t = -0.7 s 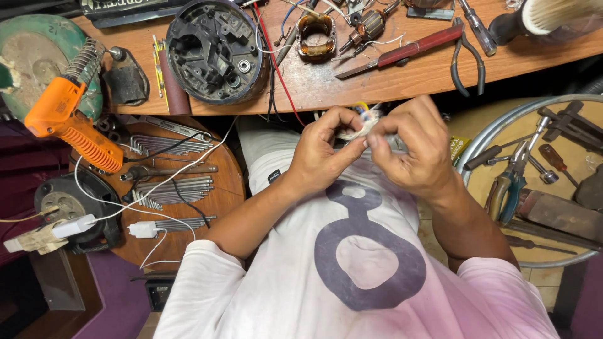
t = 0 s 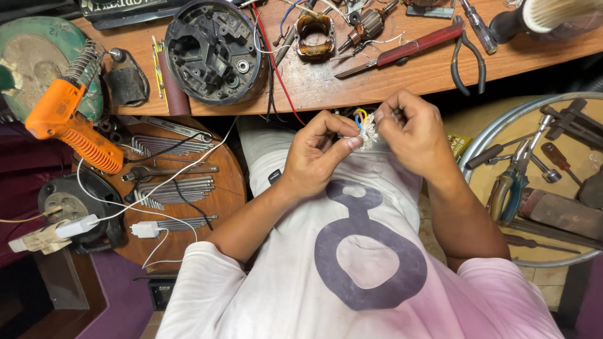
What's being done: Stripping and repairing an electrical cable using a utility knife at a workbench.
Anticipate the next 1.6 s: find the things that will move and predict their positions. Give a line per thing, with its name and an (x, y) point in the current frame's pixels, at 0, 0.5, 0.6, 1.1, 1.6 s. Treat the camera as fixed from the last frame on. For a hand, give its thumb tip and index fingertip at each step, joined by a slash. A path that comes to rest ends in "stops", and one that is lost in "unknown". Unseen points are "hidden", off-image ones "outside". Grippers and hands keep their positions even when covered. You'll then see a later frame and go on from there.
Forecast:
white cable with yellow and blue wires: (367, 129) (373, 132) (373, 133) (374, 141) (361, 135)
left hand: (358, 143)/(357, 135) (367, 149)/(369, 143) (369, 149)/(369, 144) (369, 155)/(363, 131) (359, 150)/(347, 124)
right hand: (380, 122)/(380, 123) (381, 142)/(380, 127) (384, 142)/(382, 123) (387, 141)/(397, 130) (376, 142)/(374, 130)

